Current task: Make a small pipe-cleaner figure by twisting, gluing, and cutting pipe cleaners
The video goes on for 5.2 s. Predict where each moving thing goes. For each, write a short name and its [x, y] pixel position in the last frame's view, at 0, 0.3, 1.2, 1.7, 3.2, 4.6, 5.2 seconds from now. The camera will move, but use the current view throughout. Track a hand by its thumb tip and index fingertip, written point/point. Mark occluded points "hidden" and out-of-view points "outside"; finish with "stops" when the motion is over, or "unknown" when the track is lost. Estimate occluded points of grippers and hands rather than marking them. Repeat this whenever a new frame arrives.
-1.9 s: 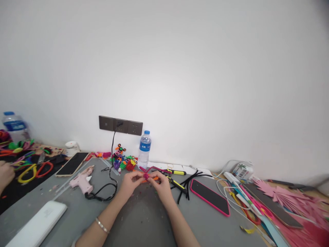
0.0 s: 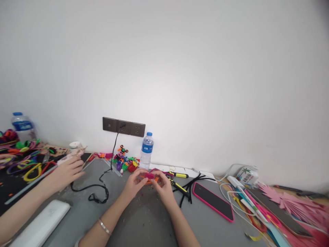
left hand: [148, 177]/[149, 175] [148, 179]/[149, 173] [147, 180]/[148, 177] [146, 180]/[147, 177] [147, 180]/[146, 178] [149, 184]/[151, 175] [148, 180]/[148, 177]

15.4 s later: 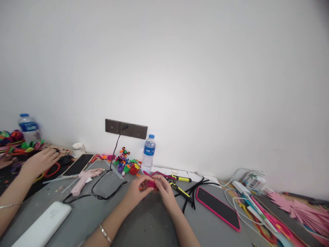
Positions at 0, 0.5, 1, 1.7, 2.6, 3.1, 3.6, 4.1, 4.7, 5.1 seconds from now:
magenta coiled pipe cleaner: [151, 183] [139, 173] [141, 174] [142, 174] [150, 205] stops
bunch of orange pipe cleaners: [148, 185] [148, 185] [147, 184] [152, 183] [151, 179] [146, 177] [145, 181] [146, 179] [151, 178] [158, 178]
left hand: [152, 187]/[153, 183] [142, 173]/[140, 174] [143, 174]/[141, 175] [145, 175]/[143, 176] [153, 208]/[154, 197] [149, 179]/[148, 180] [144, 173]/[148, 177] [141, 169]/[144, 175] [142, 171]/[141, 175] [149, 178]/[148, 182]
right hand: [156, 179]/[152, 179] [158, 184]/[155, 179] [156, 188]/[150, 182] [161, 184]/[156, 180] [159, 184]/[156, 180] [150, 184]/[149, 186] [149, 185]/[146, 195] [152, 183]/[147, 185] [159, 177]/[160, 181] [163, 175]/[158, 175]

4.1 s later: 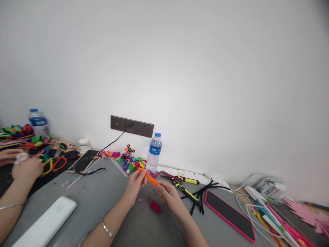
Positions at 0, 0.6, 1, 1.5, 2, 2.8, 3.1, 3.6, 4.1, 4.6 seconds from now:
bunch of orange pipe cleaners: [152, 180] [157, 179] [165, 179] [166, 180] [165, 186] [168, 184] [169, 184] [163, 184] [163, 186] [165, 187]
left hand: [146, 169]/[150, 175] [147, 170]/[146, 174] [155, 179]/[153, 182] [154, 180]/[154, 185] [158, 186]/[155, 190] [154, 180]/[154, 183] [154, 183]/[155, 184] [149, 179]/[150, 180] [150, 180]/[149, 179] [147, 179]/[146, 176]
right hand: [157, 184]/[152, 185] [166, 178]/[166, 182] [170, 176]/[164, 175] [168, 177]/[166, 176] [167, 183]/[160, 181] [169, 177]/[165, 174] [165, 179]/[163, 175] [168, 178]/[168, 179] [164, 182]/[167, 184] [173, 176]/[173, 177]

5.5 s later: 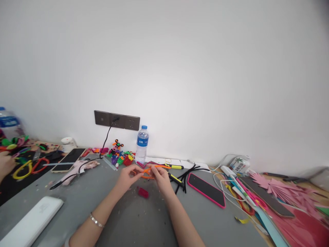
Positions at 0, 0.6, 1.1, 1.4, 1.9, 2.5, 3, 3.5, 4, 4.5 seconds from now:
single orange pipe cleaner: [153, 166] [156, 167] [153, 168] [153, 168] [154, 168] [150, 175] [159, 167] [152, 171] [152, 171] [156, 169]
left hand: [143, 173]/[143, 173] [153, 187]/[150, 190] [155, 190]/[150, 193] [155, 190]/[149, 192] [153, 187]/[146, 191] [139, 164]/[139, 168] [147, 176]/[147, 183] [153, 196]/[149, 198] [154, 192]/[148, 195] [147, 176]/[142, 182]
right hand: [153, 166]/[149, 168] [156, 165]/[153, 176] [153, 167]/[149, 175] [152, 166]/[148, 174] [153, 166]/[149, 172] [143, 172]/[144, 178] [160, 163]/[156, 173] [150, 168]/[151, 181] [150, 168]/[151, 179] [155, 165]/[150, 172]

